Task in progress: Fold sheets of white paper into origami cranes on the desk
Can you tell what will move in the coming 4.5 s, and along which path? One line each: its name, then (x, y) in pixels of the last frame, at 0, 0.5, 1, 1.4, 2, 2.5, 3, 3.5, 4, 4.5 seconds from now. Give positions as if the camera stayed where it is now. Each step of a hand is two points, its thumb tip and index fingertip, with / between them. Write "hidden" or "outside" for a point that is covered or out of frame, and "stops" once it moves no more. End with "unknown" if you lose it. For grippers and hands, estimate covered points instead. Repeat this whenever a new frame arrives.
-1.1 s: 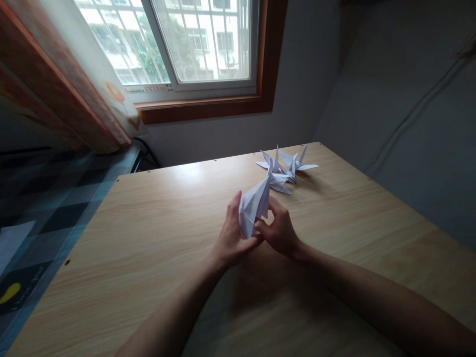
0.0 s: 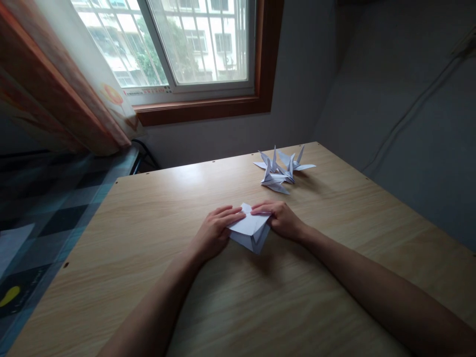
left hand: (229, 227)/(247, 216) (248, 235)/(242, 234) (256, 252)/(251, 211) (247, 247)/(242, 211) (247, 266)/(249, 226) (245, 251)/(244, 238) (235, 252)/(240, 245) (234, 240)/(237, 245) (236, 230)/(232, 228) (241, 242)/(247, 239)
right hand: (265, 217)/(250, 215) (253, 230)/(250, 222) (249, 248)/(247, 216) (262, 261)/(260, 223) (263, 254)/(256, 220) (257, 248)/(263, 247) (260, 244)/(266, 248) (257, 245)/(264, 247) (258, 234)/(262, 236) (266, 236)/(258, 241)

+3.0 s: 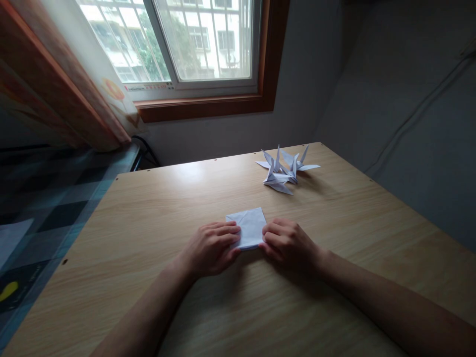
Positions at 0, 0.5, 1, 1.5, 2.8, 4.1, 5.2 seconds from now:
left hand: (237, 252)/(242, 245) (236, 240)/(238, 244) (237, 229)/(233, 228) (243, 242)/(248, 239) (242, 252)/(251, 236) stops
right hand: (262, 244)/(268, 248) (259, 245)/(266, 247) (260, 234)/(264, 236) (268, 237)/(260, 241) (270, 233)/(263, 225) (269, 230)/(265, 227) (268, 245)/(260, 242)

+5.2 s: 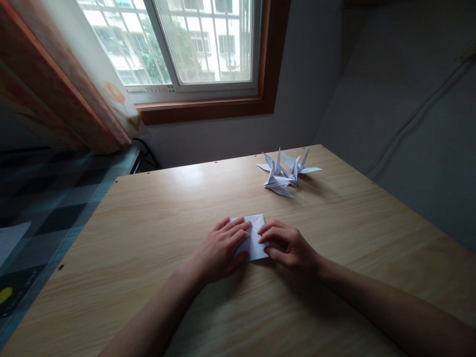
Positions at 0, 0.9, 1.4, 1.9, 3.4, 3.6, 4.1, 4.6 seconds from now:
left hand: (245, 255)/(251, 240) (245, 250)/(251, 242) (248, 251)/(252, 240) (246, 249)/(257, 236) (248, 250)/(257, 229) (247, 250)/(255, 228) (247, 250)/(256, 230) (247, 250)/(253, 222)
right hand: (269, 250)/(261, 247) (267, 245)/(258, 249) (261, 239)/(255, 236) (262, 233)/(258, 226) (260, 240)/(255, 234) (260, 240)/(255, 234) (261, 240)/(256, 235) (262, 240)/(253, 228)

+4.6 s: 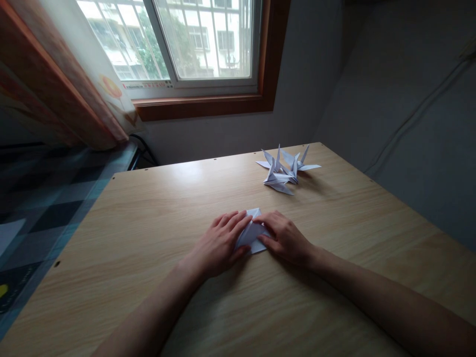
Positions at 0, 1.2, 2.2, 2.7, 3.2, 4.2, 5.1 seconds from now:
white origami paper sheet: (252, 232) (250, 237) (250, 235) (247, 221) (247, 220) (250, 229) (247, 225)
left hand: (246, 246)/(252, 219) (249, 272)/(249, 226) (233, 232)/(234, 236) (241, 234)/(235, 242) (239, 233)/(263, 234) (242, 239)/(238, 242) (234, 223)/(237, 199)
right hand: (261, 237)/(252, 225) (265, 247)/(267, 243) (274, 222)/(271, 225) (249, 256)/(246, 239) (249, 253)/(245, 236) (263, 253)/(270, 250) (263, 250)/(254, 252)

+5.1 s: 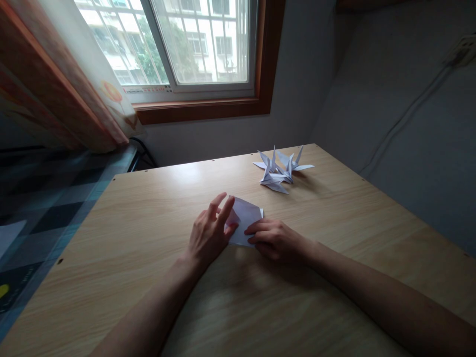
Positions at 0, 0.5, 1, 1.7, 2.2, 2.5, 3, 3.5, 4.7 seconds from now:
white origami paper sheet: (243, 222) (238, 233) (246, 226) (249, 223) (250, 223) (249, 223) (250, 224) (250, 222) (247, 221)
left hand: (231, 221)/(233, 197) (228, 217)/(230, 217) (240, 234)/(231, 240) (245, 242)/(246, 236) (243, 240)/(246, 239) (242, 242)/(249, 239) (247, 245)/(249, 241) (249, 246)/(254, 232) (248, 250)/(251, 240)
right hand: (258, 246)/(250, 248) (257, 262)/(246, 262) (251, 261)/(241, 252) (253, 257)/(244, 247) (260, 235)/(249, 236) (262, 231)/(257, 234) (267, 224)/(265, 226) (261, 219)/(260, 222) (254, 209)/(247, 211)

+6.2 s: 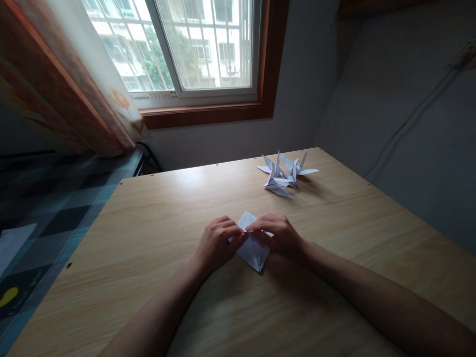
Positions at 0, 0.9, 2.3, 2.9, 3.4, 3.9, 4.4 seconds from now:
left hand: (247, 234)/(243, 242) (246, 236)/(244, 240) (245, 237)/(249, 218) (247, 236)/(247, 216) (247, 236)/(246, 222) (244, 237)/(247, 226) (243, 237)/(247, 226)
right hand: (253, 234)/(248, 234) (249, 252)/(248, 237) (255, 232)/(247, 216) (254, 234)/(246, 227) (250, 235)/(246, 235) (249, 239)/(246, 239) (248, 240)/(245, 240)

